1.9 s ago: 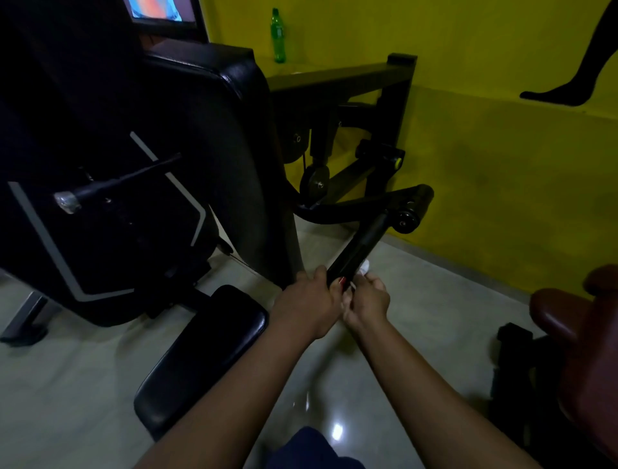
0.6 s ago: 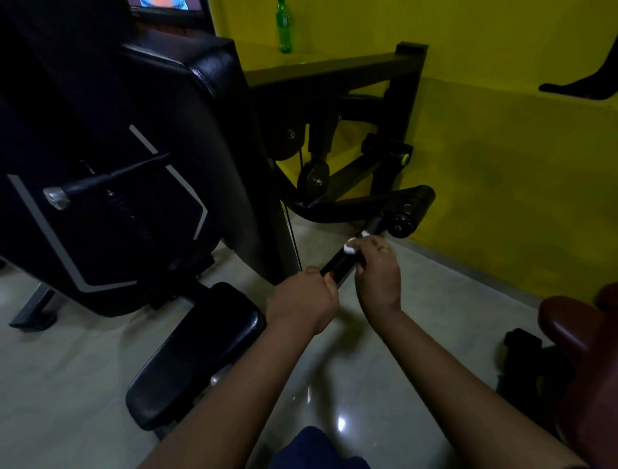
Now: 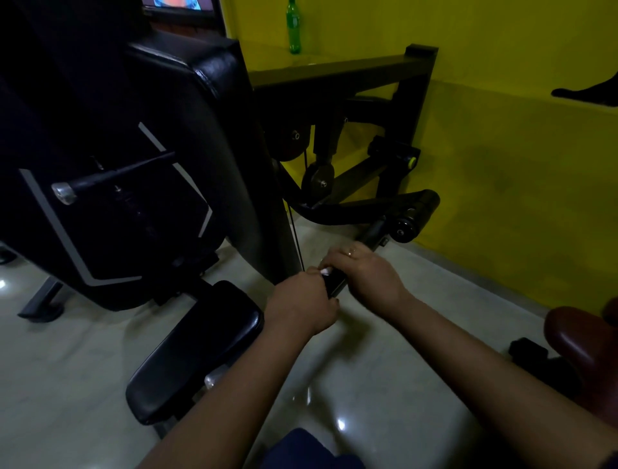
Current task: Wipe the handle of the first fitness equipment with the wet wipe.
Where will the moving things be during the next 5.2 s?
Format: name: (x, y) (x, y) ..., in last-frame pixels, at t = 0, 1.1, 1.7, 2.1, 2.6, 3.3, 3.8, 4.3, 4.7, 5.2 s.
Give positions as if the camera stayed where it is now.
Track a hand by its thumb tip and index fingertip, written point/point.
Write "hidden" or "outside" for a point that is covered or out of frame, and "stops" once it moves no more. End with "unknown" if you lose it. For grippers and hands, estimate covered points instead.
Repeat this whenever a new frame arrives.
white wet wipe: (326, 272) (369, 261) (355, 273) (355, 255) (376, 238) (369, 224) (369, 230) (369, 237) (342, 238) (365, 237)
left hand: (335, 291)/(317, 276) (327, 269)/(313, 271) (326, 266)/(324, 259) (337, 271)/(342, 246) (342, 261)/(344, 240) (348, 255)/(349, 235) (348, 254)/(350, 235) (349, 250)/(348, 246) stops
right hand: (341, 268)/(330, 263) (365, 263)/(364, 257) (344, 282)/(346, 271) (361, 265)/(358, 253) (379, 241)/(381, 232) (375, 232)/(368, 222) (368, 220)/(365, 222) (373, 246)/(370, 234) (351, 249)/(349, 239) (371, 244)/(370, 237)

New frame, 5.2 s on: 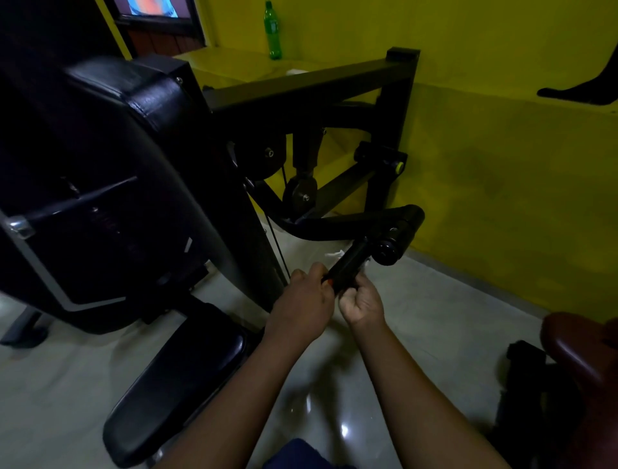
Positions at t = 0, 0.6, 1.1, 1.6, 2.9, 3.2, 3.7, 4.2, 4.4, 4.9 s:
white wet wipe: (348, 258) (376, 234) (373, 258) (390, 243) (348, 281) (367, 263) (360, 255) (340, 260) (344, 246) (320, 275)
left hand: (331, 278)/(328, 273) (333, 276)/(330, 271) (335, 274)/(331, 268) (335, 273)/(330, 266) (338, 274)/(334, 263) (337, 272)/(335, 270) (338, 271)/(335, 269) (327, 265)/(331, 272) (305, 266)/(317, 270) (282, 299)/(295, 303)
right hand: (354, 266)/(353, 259) (381, 245)/(380, 241) (378, 258)/(376, 254) (396, 247)/(390, 242) (344, 286)/(334, 267) (357, 271)/(349, 266) (365, 265)/(364, 251) (351, 276)/(343, 262) (360, 264)/(349, 243) (331, 290)/(323, 270)

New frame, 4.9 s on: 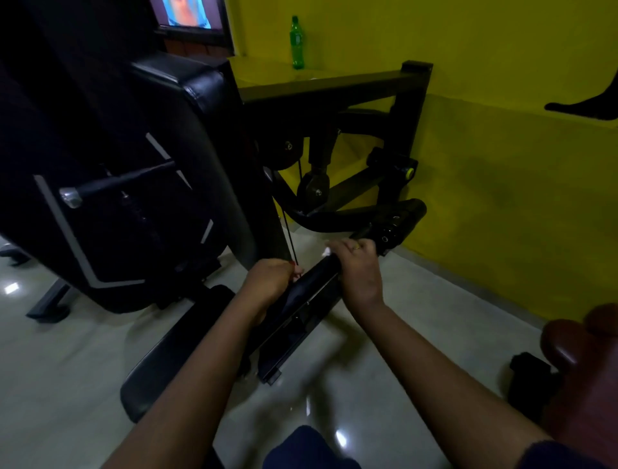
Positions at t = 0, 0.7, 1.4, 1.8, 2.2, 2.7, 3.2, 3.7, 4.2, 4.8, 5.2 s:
white wet wipe: (327, 251) (318, 278) (306, 311) (271, 345) (243, 363) (228, 379) outside outside outside outside outside
left hand: (293, 267)/(304, 271) (258, 284)/(273, 293) (229, 310)/(248, 315) (229, 312)/(248, 315) (235, 322)/(249, 342) (232, 337)/(255, 327) outside outside outside outside outside
right hand: (336, 265)/(330, 247) (279, 318)/(269, 295) (298, 318)/(309, 304) (248, 359)/(246, 344) (248, 359)/(227, 372) (225, 382)/(233, 371) outside outside outside outside outside

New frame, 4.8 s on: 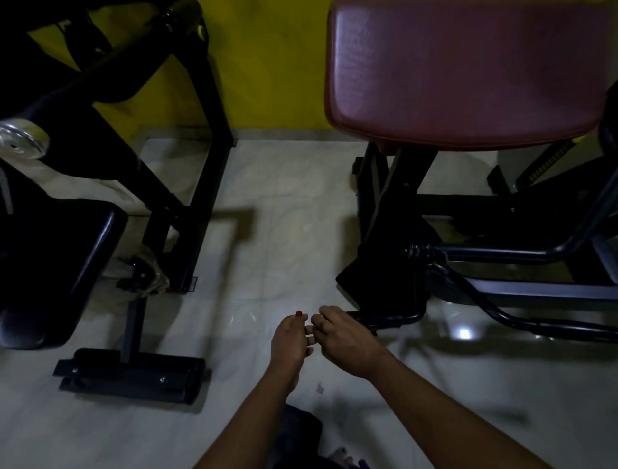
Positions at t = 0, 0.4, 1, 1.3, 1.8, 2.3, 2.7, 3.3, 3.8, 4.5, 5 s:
white wet wipe: (319, 311) (318, 306) (349, 311) (326, 318) (327, 312) (332, 309) (336, 307) (342, 303) (334, 308) (340, 314) (341, 311)
left hand: (298, 315)/(312, 320) (311, 314)/(323, 315) (332, 322)/(334, 316) (324, 313)/(333, 311) (308, 326)/(314, 321) (299, 332)/(310, 324) (301, 323)/(311, 317) (322, 329)/(324, 310) (328, 325)/(330, 312) (323, 323)/(328, 313) (323, 323)/(326, 313)
right hand: (326, 342)/(321, 337) (331, 323)/(318, 310) (368, 303)/(359, 292) (339, 342)/(328, 323) (339, 326)/(331, 308) (322, 332)/(318, 334) (325, 319)/(315, 315) (346, 325)/(335, 309) (342, 329)/(331, 309) (348, 330)/(344, 313) (331, 326)/(332, 315)

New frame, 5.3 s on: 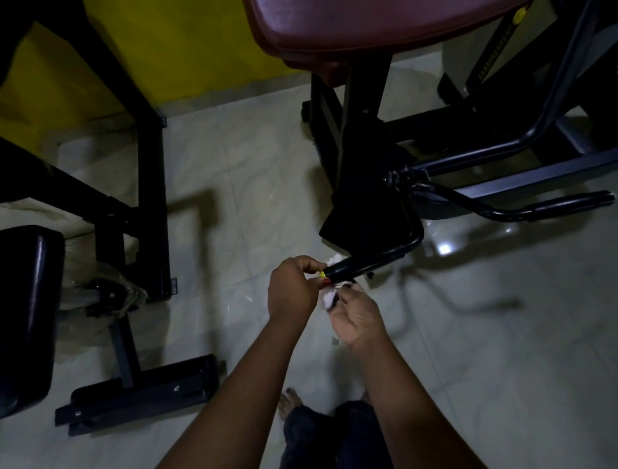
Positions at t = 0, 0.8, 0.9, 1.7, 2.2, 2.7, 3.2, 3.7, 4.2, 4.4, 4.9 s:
white wet wipe: (334, 286) (366, 276) (386, 267) (380, 247) (361, 249) (373, 247) (360, 252) (345, 257) (378, 267) (395, 263) (342, 278)
right hand: (333, 287)/(334, 268) (381, 269)/(384, 265) (392, 266)/(396, 258) (396, 265)/(385, 244) (362, 252)/(356, 251) (360, 265)/(357, 253) (337, 264)/(336, 266) (343, 278)/(341, 261) (377, 273)/(387, 264) (390, 263)/(396, 252) (338, 280)/(339, 273)

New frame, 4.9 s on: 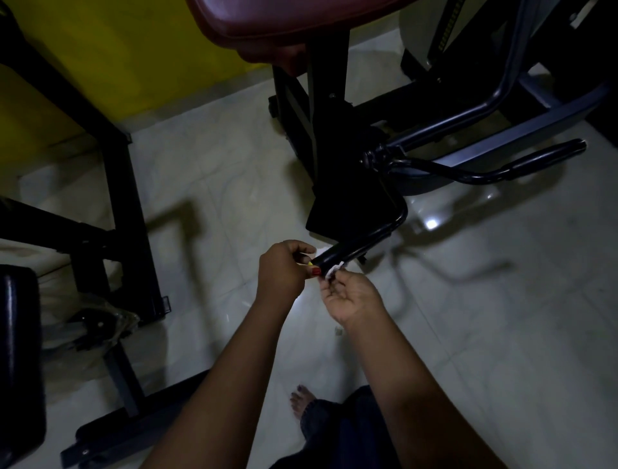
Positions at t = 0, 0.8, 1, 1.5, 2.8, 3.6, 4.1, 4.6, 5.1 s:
white wet wipe: (332, 267) (379, 221) (397, 212) (381, 216) (390, 216) (403, 196) (394, 195) (396, 190) (399, 198)
left hand: (316, 271)/(314, 254) (329, 261)/(338, 241) (366, 247)/(347, 240) (375, 238)/(350, 247) (380, 231)/(363, 210) (383, 224)/(379, 213) (389, 226)/(384, 218) (397, 221)/(391, 220) (396, 221)/(388, 220)
right hand: (329, 270)/(328, 263) (380, 245)/(370, 221) (412, 222)/(404, 205) (390, 221)/(384, 218) (392, 224)/(391, 214) (412, 211)/(406, 203) (404, 215)/(388, 205) (416, 207)/(402, 193) (386, 217)/(381, 206)

